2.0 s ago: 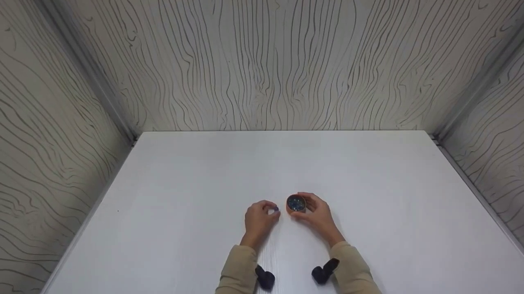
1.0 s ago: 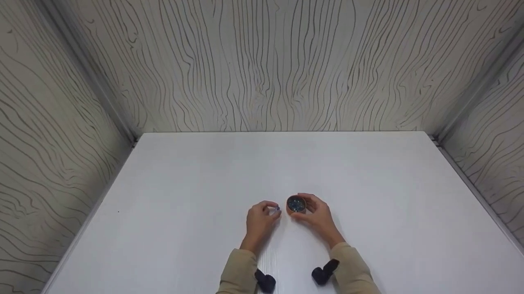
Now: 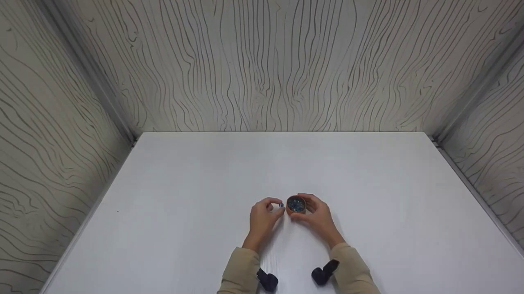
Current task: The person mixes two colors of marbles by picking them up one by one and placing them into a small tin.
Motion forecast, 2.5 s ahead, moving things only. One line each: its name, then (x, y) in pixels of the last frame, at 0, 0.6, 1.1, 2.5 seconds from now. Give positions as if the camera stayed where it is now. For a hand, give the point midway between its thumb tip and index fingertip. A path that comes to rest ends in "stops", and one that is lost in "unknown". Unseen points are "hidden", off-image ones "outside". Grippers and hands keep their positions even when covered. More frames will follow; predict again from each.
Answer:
small blue marble: (281, 205) (283, 203) (287, 204) (292, 206)

